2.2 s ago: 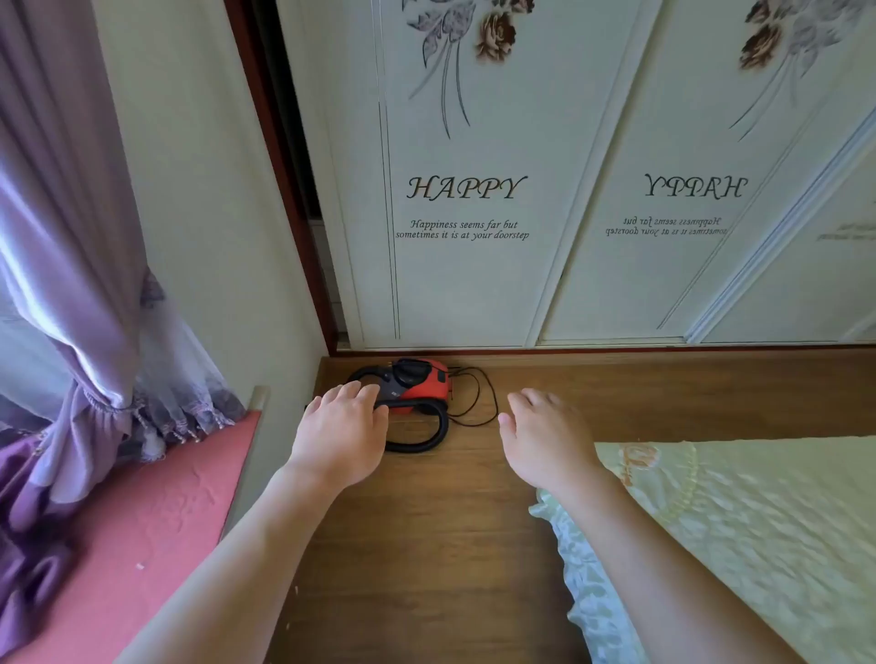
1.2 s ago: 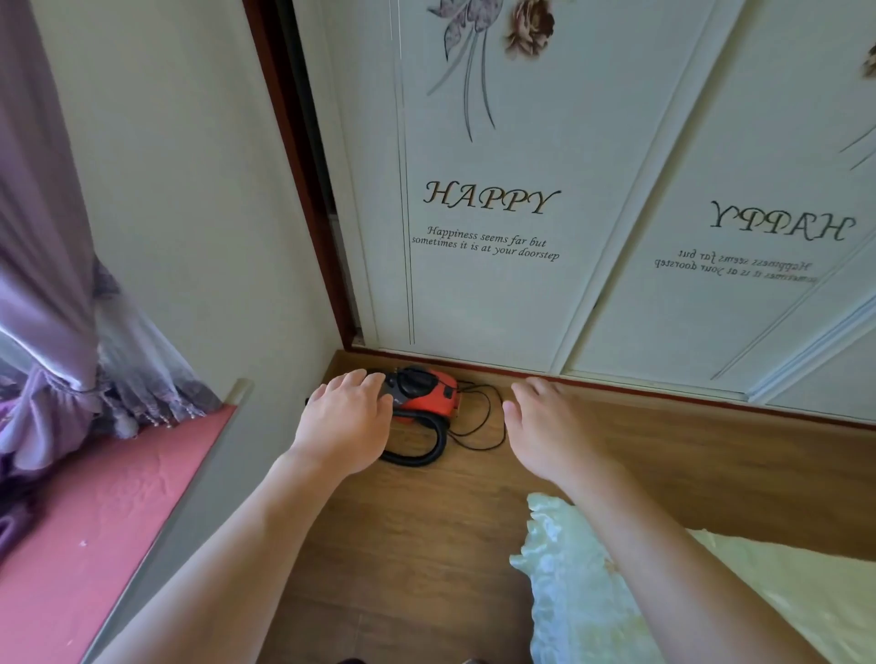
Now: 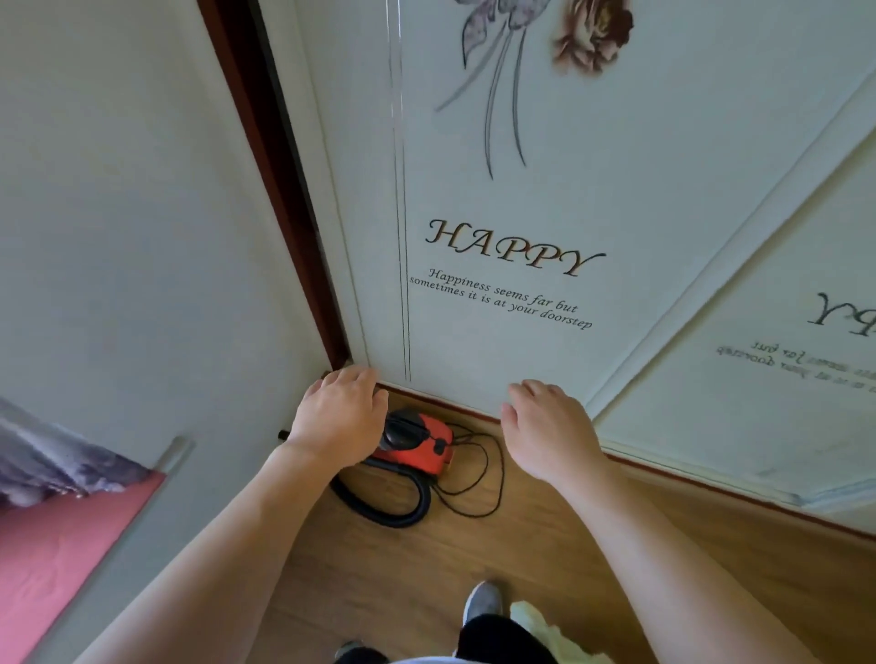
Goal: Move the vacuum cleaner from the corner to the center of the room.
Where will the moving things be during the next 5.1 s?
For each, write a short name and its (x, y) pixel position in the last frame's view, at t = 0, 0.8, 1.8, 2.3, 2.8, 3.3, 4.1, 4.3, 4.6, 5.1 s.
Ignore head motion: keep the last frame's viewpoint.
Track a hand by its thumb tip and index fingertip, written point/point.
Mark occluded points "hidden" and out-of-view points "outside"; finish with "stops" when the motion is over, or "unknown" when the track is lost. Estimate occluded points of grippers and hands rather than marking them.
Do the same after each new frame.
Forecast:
left hand: (381, 385)/(377, 379) (334, 324)/(325, 319) (390, 380)/(371, 387) (376, 398)/(360, 398) (384, 430)/(374, 432) (384, 456)/(369, 456) (389, 461)/(382, 466) (389, 462)/(383, 465) (392, 461)/(384, 460) (390, 455)/(379, 455)
right hand: (512, 401)/(519, 413) (435, 302)/(437, 303) (431, 316)/(419, 317) (415, 338)/(404, 335) (407, 388)/(400, 384) (402, 416)/(397, 410) (401, 419)/(402, 427) (402, 421)/(403, 428) (404, 423)/(407, 429) (407, 414)/(411, 420)

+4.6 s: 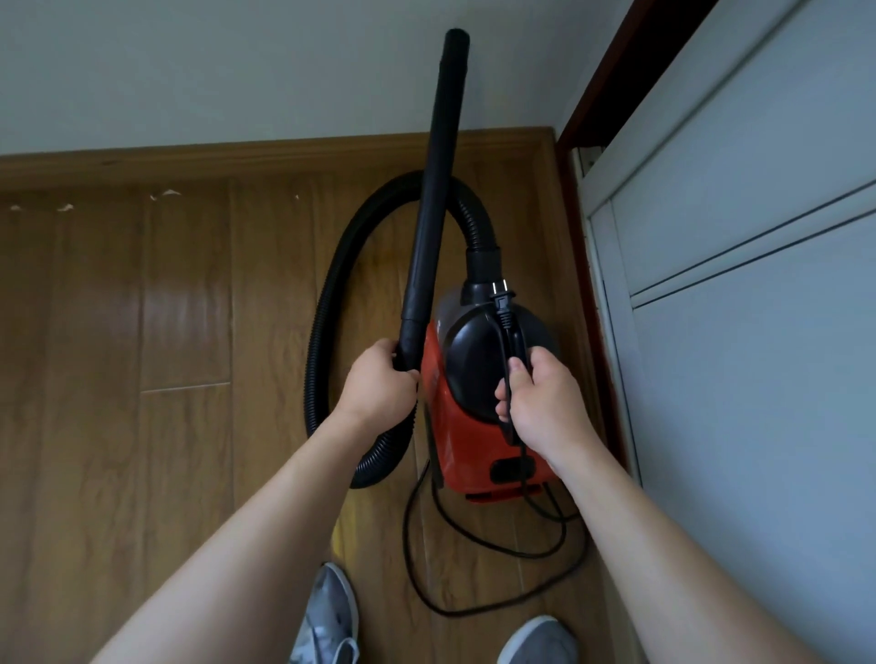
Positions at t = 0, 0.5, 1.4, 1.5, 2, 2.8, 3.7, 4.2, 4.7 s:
red and black vacuum cleaner with hose: (485, 394) (492, 438) hidden hidden hidden hidden hidden hidden hidden
black power plug with cord: (502, 303) (512, 284) hidden hidden hidden hidden hidden hidden hidden
left hand: (410, 369)/(408, 347) (359, 383)/(355, 340) unknown
right hand: (516, 356)/(504, 372) (540, 371)/(522, 400) unknown

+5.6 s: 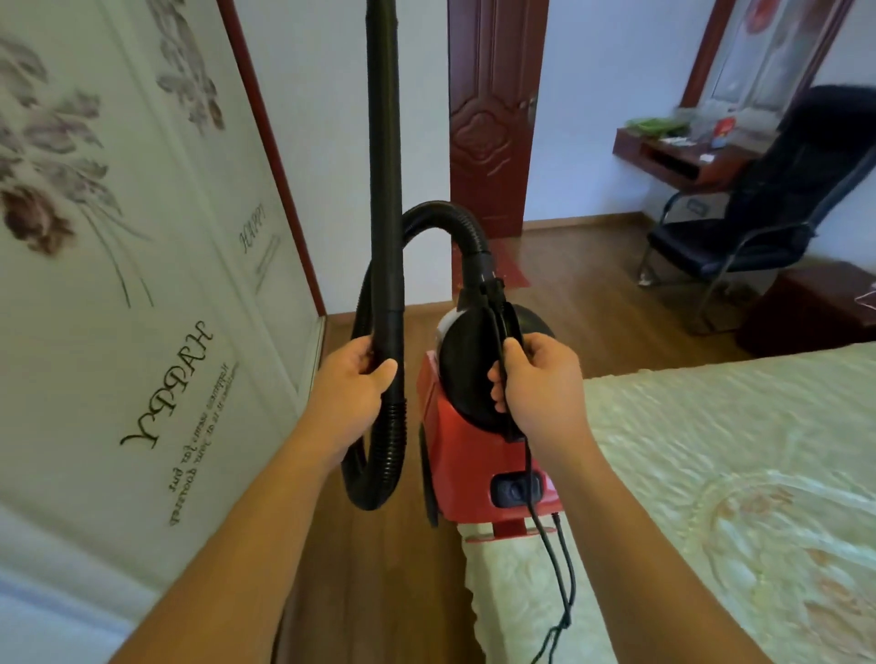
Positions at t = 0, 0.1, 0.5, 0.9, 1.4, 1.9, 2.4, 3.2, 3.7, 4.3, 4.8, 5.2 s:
red and black vacuum cleaner with hose: (483, 415) (477, 382) (418, 315) (373, 255) (390, 205) (427, 176) (490, 168) (597, 158) (639, 155) (630, 169) (616, 181) (606, 190)
black power plug with cord: (493, 290) (484, 267) (420, 225) (379, 191) (397, 159) (439, 140) (511, 137) (617, 133) (654, 132) (634, 154) (616, 168) (603, 179)
left hand: (394, 356)/(404, 349) (393, 337)/(402, 327) (356, 274)/(362, 268) (325, 226)/(330, 220) (354, 184)/(357, 178) (405, 157)/(407, 151) (476, 149)/(480, 148) (584, 143)/(589, 141) (620, 145)/(625, 142) (607, 162)/(610, 157) (594, 175)/(595, 173) (585, 186)/(584, 185)
right hand: (514, 340)/(496, 362) (503, 313)/(485, 331) (438, 258)/(424, 272) (392, 217)/(381, 227) (405, 179)/(397, 185) (444, 155)/(437, 158) (511, 150)/(504, 153) (617, 145)/(610, 148) (655, 141)/(649, 146) (639, 162)/(635, 163) (622, 174)/(618, 176) (608, 185)/(605, 187)

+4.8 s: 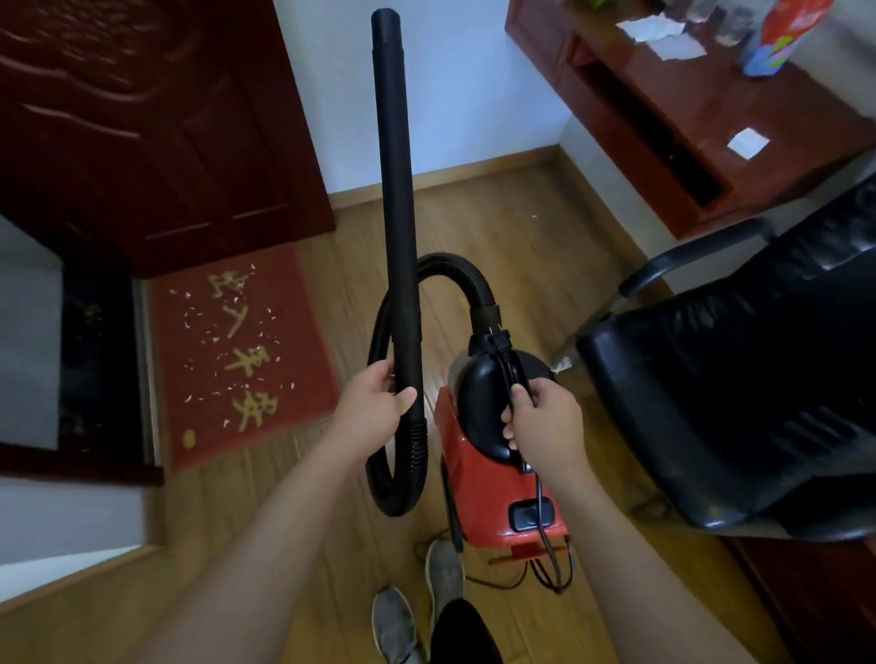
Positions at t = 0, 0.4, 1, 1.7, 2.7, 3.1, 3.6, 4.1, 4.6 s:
red and black vacuum cleaner with hose: (495, 444) (471, 366) (417, 334) (406, 353) (406, 363) stops
black power plug with cord: (500, 342) (462, 290) (408, 272) (397, 305) (397, 318) stops
left hand: (409, 391)/(416, 366) (400, 338)/(400, 316) (365, 312)/(364, 295) (366, 337)/(370, 328) (374, 361)/(378, 356) (376, 362)/(378, 358) (368, 356)/(371, 354) stops
right hand: (519, 386)/(505, 400) (478, 321)/(469, 330) (420, 294)/(415, 306) (405, 321)/(401, 328) (408, 336)/(403, 342) (410, 338)/(405, 341) (410, 338)/(405, 339) (410, 338)/(405, 339) (410, 334)/(410, 330)

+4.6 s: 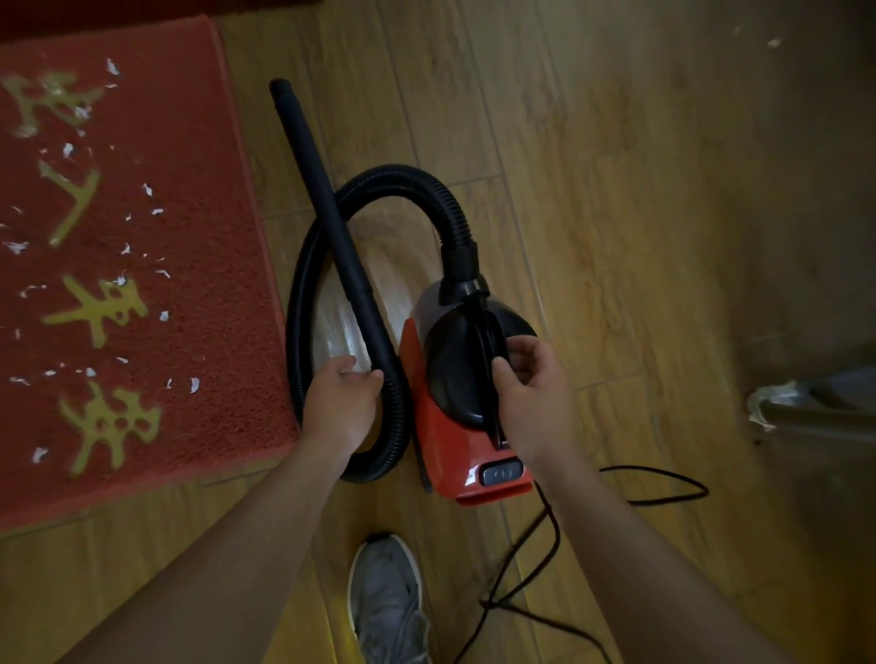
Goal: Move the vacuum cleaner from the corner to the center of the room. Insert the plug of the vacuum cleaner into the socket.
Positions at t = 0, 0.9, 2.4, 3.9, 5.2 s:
black power plug with cord: (475, 303) (493, 304) hidden hidden hidden
left hand: (379, 365)/(365, 364) (375, 408)/(345, 380) outside unknown
right hand: (500, 353)/(500, 337) (482, 307)/(487, 310) unknown

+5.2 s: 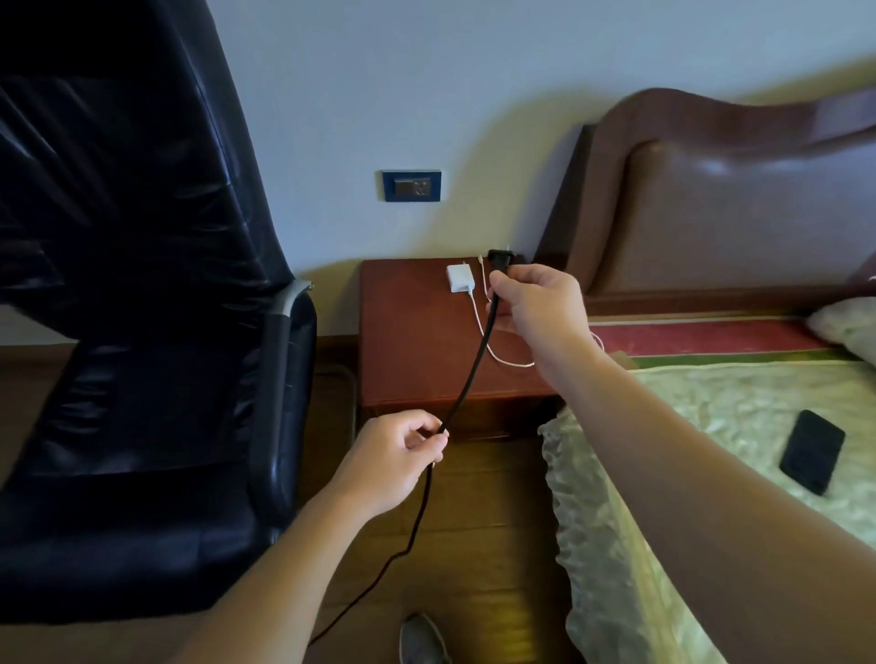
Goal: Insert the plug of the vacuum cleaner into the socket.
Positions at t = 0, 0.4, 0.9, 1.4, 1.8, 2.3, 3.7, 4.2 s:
black power plug with cord: (500, 260) (453, 201) (435, 186) (421, 198) (421, 194) (421, 189) (418, 181) (416, 179)
left hand: (442, 432)/(448, 429) (424, 346)/(426, 349) (426, 297)/(428, 303) (418, 295)/(422, 298) (418, 290)/(421, 291) (419, 281)/(423, 286) (412, 272)/(416, 274) (410, 271)/(415, 274)
right hand: (494, 273)/(489, 275) (451, 220)/(448, 216) (433, 200)/(432, 195) (422, 212)/(421, 207) (421, 209)/(420, 202) (422, 202)/(419, 200) (424, 185)/(417, 189) (423, 182)/(417, 192)

